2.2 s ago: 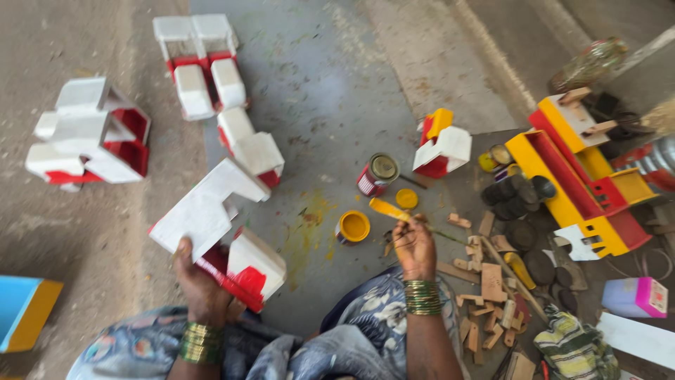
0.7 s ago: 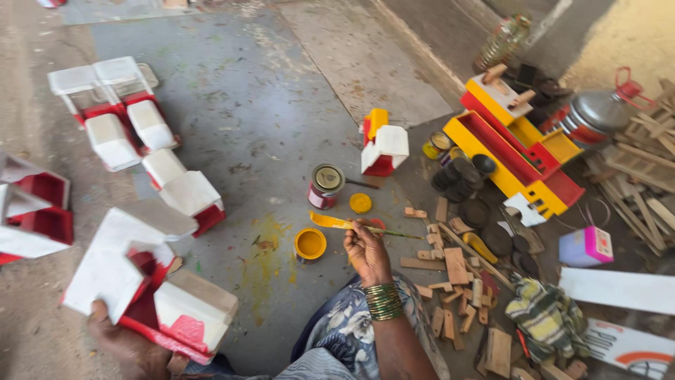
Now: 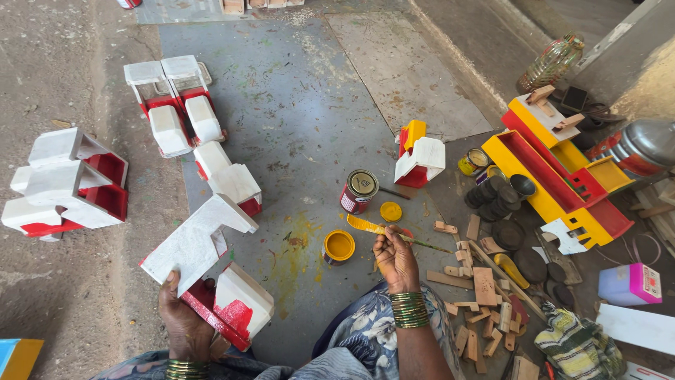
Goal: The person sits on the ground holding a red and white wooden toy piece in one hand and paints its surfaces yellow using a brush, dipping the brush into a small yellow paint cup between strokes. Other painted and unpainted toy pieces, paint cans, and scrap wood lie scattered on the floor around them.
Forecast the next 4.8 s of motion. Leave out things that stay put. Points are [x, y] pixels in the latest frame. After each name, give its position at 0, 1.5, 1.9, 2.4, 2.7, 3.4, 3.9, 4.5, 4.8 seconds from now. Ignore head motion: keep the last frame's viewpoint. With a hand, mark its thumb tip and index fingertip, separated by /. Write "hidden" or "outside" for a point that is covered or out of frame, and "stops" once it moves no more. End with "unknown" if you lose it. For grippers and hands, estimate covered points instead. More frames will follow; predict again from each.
red and white wooden toy truck cab: [205, 267] [208, 259] [218, 259] [218, 258] [219, 258] [221, 259] stops
long paintbrush with yellow paint: [398, 236] [341, 270] [317, 286] [314, 284] [308, 281] [313, 278] [314, 265] [316, 269] [306, 267]
left hand: [170, 269]/[191, 252] [183, 263]/[177, 254] [196, 260]/[176, 256] [196, 261]/[175, 256] [196, 263]/[175, 256] [202, 259]/[175, 256] [204, 260]/[178, 255] stops
right hand: [387, 221]/[390, 216] [300, 284]/[305, 272] [269, 296]/[275, 284] [273, 287]/[279, 276] [265, 287]/[268, 276] [268, 285]/[273, 274] [271, 271]/[276, 259] [272, 278]/[277, 266] [265, 276]/[267, 265]

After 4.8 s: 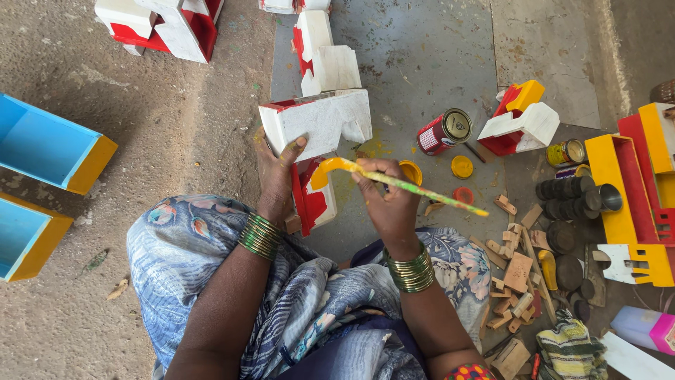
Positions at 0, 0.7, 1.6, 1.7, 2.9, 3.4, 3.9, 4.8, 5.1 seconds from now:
long paintbrush with yellow paint: [401, 185] [411, 202] [400, 203] [398, 199] [413, 194] [409, 202] [406, 204] [415, 209] [405, 206]
right hand: [355, 177]/[362, 166] [356, 195]/[368, 185] [348, 197]/[356, 187] [348, 194]/[357, 185] [361, 190]/[370, 180] [354, 198]/[364, 189] [356, 196]/[366, 186] [362, 198]/[373, 191] [359, 197]/[368, 189]

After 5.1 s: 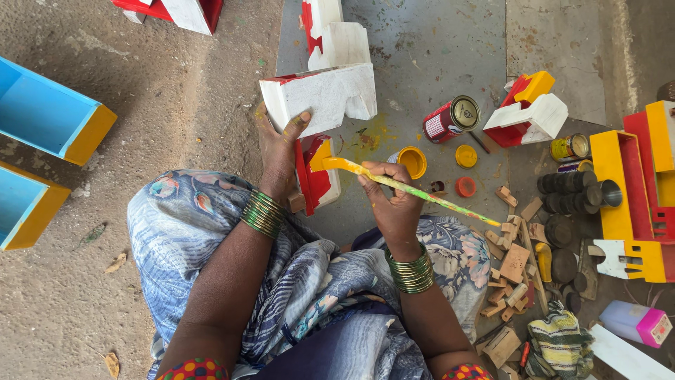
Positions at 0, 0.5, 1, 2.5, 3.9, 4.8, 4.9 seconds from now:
red and white wooden toy truck cab: [317, 125] [311, 122] [304, 123] [297, 119] [286, 102] [301, 103] [302, 102]
long paintbrush with yellow paint: [407, 189] [457, 198] [461, 198] [469, 186] [463, 200] [427, 206] [420, 203]
left hand: [308, 108]/[266, 95] [303, 113]/[267, 94] [293, 112]/[275, 93] [276, 99]/[281, 101] [255, 88]/[277, 72] [279, 97]/[258, 74] [280, 96]/[257, 74]
right hand: [361, 178]/[371, 171] [414, 188]/[429, 181] [445, 184]/[454, 180] [474, 181]/[474, 174] [459, 174]/[458, 170] [378, 187]/[396, 183] [374, 186]/[389, 182]

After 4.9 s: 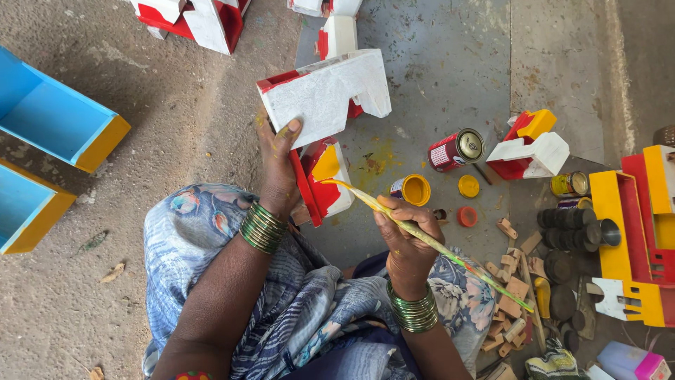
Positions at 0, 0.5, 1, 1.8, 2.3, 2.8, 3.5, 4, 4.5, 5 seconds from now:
red and white wooden toy truck cab: [314, 130] [316, 129] [316, 130] [318, 130] [317, 129] [316, 129] [294, 125] [307, 137] [327, 142] [330, 144]
long paintbrush with yellow paint: [425, 237] [417, 233] [417, 231] [423, 237] [416, 235] [422, 232] [493, 246] [505, 248] [433, 238] [447, 222]
left hand: [295, 125]/[273, 99] [298, 123]/[273, 100] [297, 122]/[272, 101] [300, 122]/[273, 102] [299, 120]/[278, 98] [297, 120]/[272, 101] [258, 110]/[281, 100] [274, 121]/[288, 107] [312, 141]/[281, 102] [318, 142]/[284, 100]
right hand: [380, 217]/[395, 214] [369, 212]/[382, 206] [370, 209]/[382, 203] [373, 212]/[387, 206] [365, 210]/[378, 203] [373, 205]/[385, 201] [473, 224]/[486, 221] [485, 225]/[495, 221] [377, 214]/[393, 207] [389, 189]/[403, 186]

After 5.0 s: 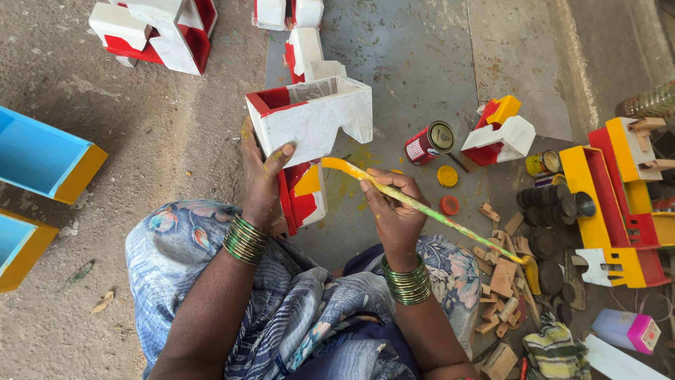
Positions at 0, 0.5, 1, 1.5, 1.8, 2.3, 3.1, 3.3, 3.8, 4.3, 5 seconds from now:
red and white wooden toy truck cab: [304, 148] [292, 138] [285, 117] [306, 136] [307, 141] [294, 124] [282, 116] [286, 116] [278, 118] [281, 126] [297, 136]
long paintbrush with yellow paint: [422, 208] [536, 287] [530, 258] [480, 230] [453, 218] [430, 198] [426, 210] [429, 211] [448, 201] [423, 188] [428, 195]
left hand: [292, 147]/[256, 112] [259, 128]/[274, 124] [236, 135]/[285, 106] [268, 130]/[303, 113] [273, 119]/[310, 114] [257, 118]/[281, 99] [241, 117]/[254, 90] [248, 123]/[267, 83] [237, 125]/[260, 97] [248, 128]/[276, 108] [271, 130]/[282, 110]
right hand: [365, 184]/[378, 179] [504, 260]/[517, 256] [514, 242]/[519, 239] [469, 209]/[467, 203] [448, 201]/[447, 196] [421, 184]/[424, 180] [417, 195]/[417, 191] [420, 193]/[422, 191] [415, 180]/[422, 177] [399, 168]/[407, 164] [406, 181]/[413, 173]

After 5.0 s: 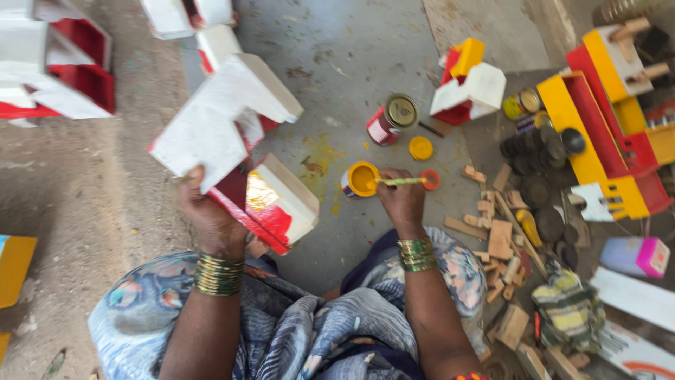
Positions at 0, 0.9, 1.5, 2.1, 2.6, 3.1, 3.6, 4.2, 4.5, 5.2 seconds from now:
red and white wooden toy truck cab: [232, 164] [259, 162] [260, 159] [260, 160] [258, 160] [261, 160] [252, 161] [250, 163] [253, 159] [241, 140]
long paintbrush with yellow paint: [399, 182] [393, 247] [410, 246] [392, 253] [378, 249] [405, 257] [411, 261] [388, 251] [432, 262] [458, 206]
left hand: [195, 170]/[207, 137] [219, 172]/[242, 141] [220, 164]/[245, 136] [224, 165]/[247, 136] [220, 165]/[241, 134] [220, 165]/[240, 131] [213, 166]/[236, 130] [196, 172]/[238, 128] [199, 165]/[242, 125] [193, 151]/[231, 125]
right hand: [372, 173]/[377, 162] [346, 224]/[359, 221] [361, 227]/[370, 222] [347, 234]/[353, 229] [330, 225]/[335, 220] [357, 235]/[365, 230] [361, 243]/[367, 235] [334, 232]/[343, 226] [371, 244]/[382, 238] [434, 184]/[440, 177]

